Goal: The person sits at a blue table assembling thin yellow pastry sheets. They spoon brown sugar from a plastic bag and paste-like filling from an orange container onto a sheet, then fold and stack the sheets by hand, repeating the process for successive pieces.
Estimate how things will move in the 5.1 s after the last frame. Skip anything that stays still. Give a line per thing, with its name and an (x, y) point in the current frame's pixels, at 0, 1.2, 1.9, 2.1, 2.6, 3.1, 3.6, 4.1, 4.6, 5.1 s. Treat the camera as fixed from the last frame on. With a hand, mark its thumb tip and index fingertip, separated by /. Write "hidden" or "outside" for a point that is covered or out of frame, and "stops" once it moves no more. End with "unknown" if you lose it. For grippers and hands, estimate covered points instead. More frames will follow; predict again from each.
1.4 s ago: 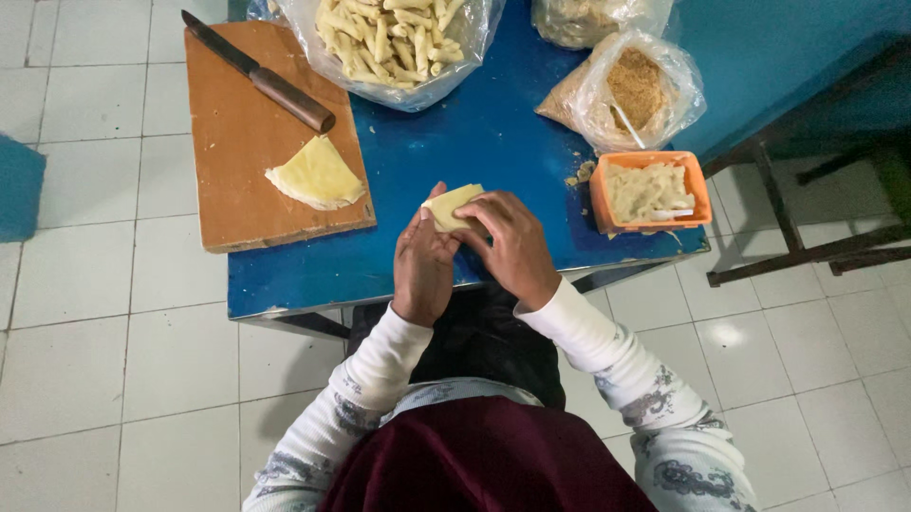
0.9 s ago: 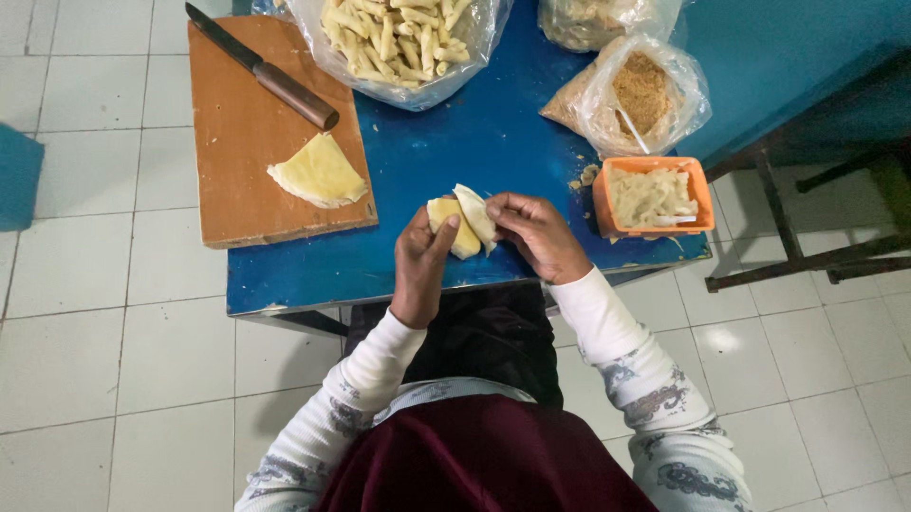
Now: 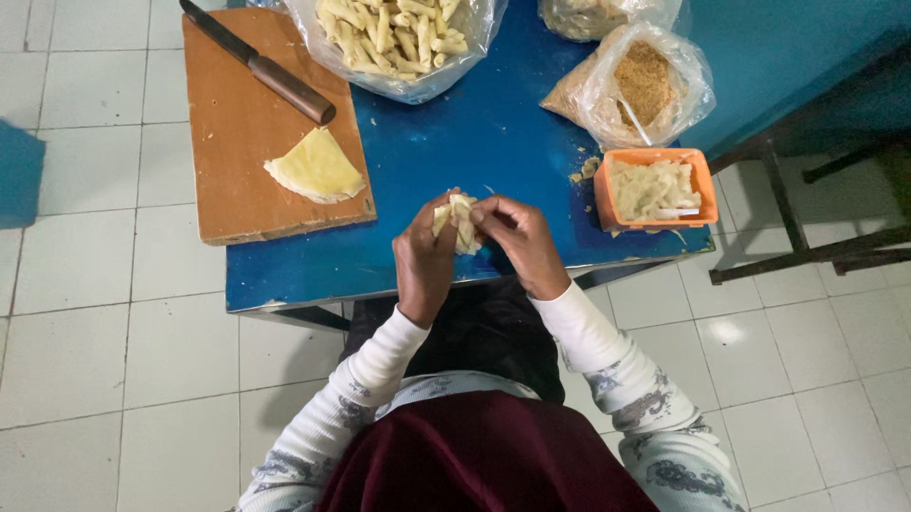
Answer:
stack of yellow pastry sheets: (453, 223) (435, 215) (441, 220) (435, 222) (441, 207) (453, 199) (457, 210) (443, 208) (437, 208) (454, 199)
thin pastry sheet: (468, 223) (482, 154) (478, 153) (478, 153) (478, 153) (478, 153) (478, 153) hidden hidden hidden
thin pastry sheet: hidden hidden (495, 180) (501, 128) (484, 163) (484, 163) (484, 163) (484, 163) hidden hidden
thin pastry sheet: hidden hidden hidden hidden hidden hidden hidden (503, 181) (485, 168) (486, 168)
left hand: (454, 216)/(452, 193) (423, 213)/(420, 192) (427, 208)/(423, 208) (417, 212)/(415, 213) (414, 205)/(418, 203) (441, 206)/(441, 212) (451, 211)/(451, 211) (413, 210)/(421, 211) (409, 214)/(415, 214) (443, 210)/(447, 209)
right hand: (476, 213)/(470, 219) (494, 196)/(477, 169) (514, 166)/(510, 165) (510, 142)/(511, 136) (487, 184)/(484, 175) (460, 213)/(465, 198) (468, 209)/(471, 208) (525, 171)/(522, 171) (489, 189)/(489, 181) (463, 216)/(470, 206)

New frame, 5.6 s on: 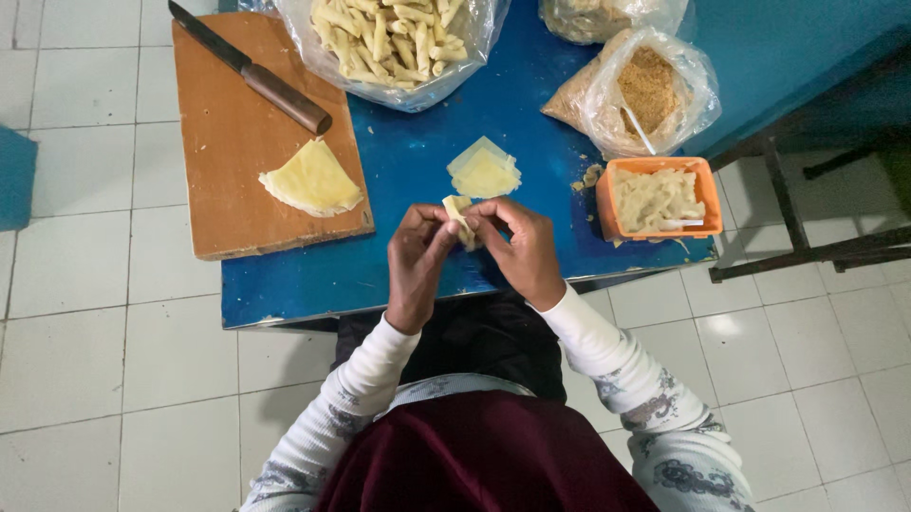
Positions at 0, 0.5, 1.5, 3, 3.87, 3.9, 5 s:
stack of yellow pastry sheets: (458, 218) (460, 220) (428, 219) (429, 219) (446, 223) (450, 223) (441, 237)
thin pastry sheet: hidden hidden hidden (534, 165) (487, 179) stops
left hand: (455, 221)/(451, 222) (456, 228)/(448, 224) (416, 229)/(409, 230) (413, 224)/(411, 223) (426, 229)/(432, 227) (427, 228)/(435, 227) (428, 231)/(423, 229)
right hand: (469, 218)/(469, 214) (469, 224)/(472, 222) (490, 200)/(491, 194) (538, 167)/(534, 164) (471, 238)/(473, 219) (467, 240)/(470, 221) (528, 199)/(524, 201)

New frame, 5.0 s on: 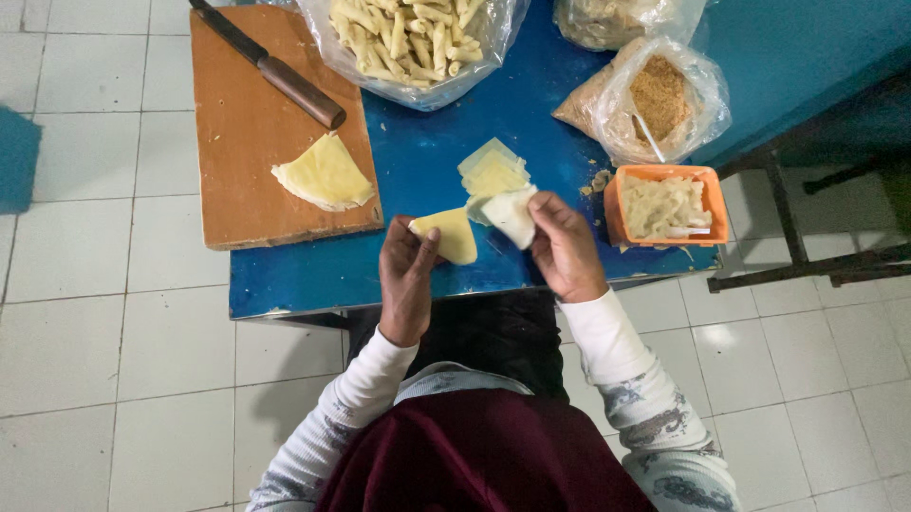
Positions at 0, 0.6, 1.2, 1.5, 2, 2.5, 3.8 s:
stack of yellow pastry sheets: (447, 236) (438, 227) (464, 218) (466, 228) (469, 224) (469, 243) (478, 250)
thin pastry sheet: (511, 215) (496, 202) (498, 189) (498, 189) (498, 189) (498, 189) hidden
thin pastry sheet: hidden hidden hidden hidden hidden (482, 243) (494, 201)
left hand: (435, 230)/(429, 228) (418, 232)/(422, 231) (450, 228)/(456, 227) (467, 235)/(459, 228) (461, 233)/(464, 223) (461, 233)/(465, 221) (485, 253)/(473, 232)
right hand: (535, 202)/(530, 204) (500, 227)/(499, 218) (473, 233)/(476, 225) (490, 229)/(479, 230) (472, 242)/(481, 231) (496, 235)/(489, 241) (494, 247)/(492, 228)

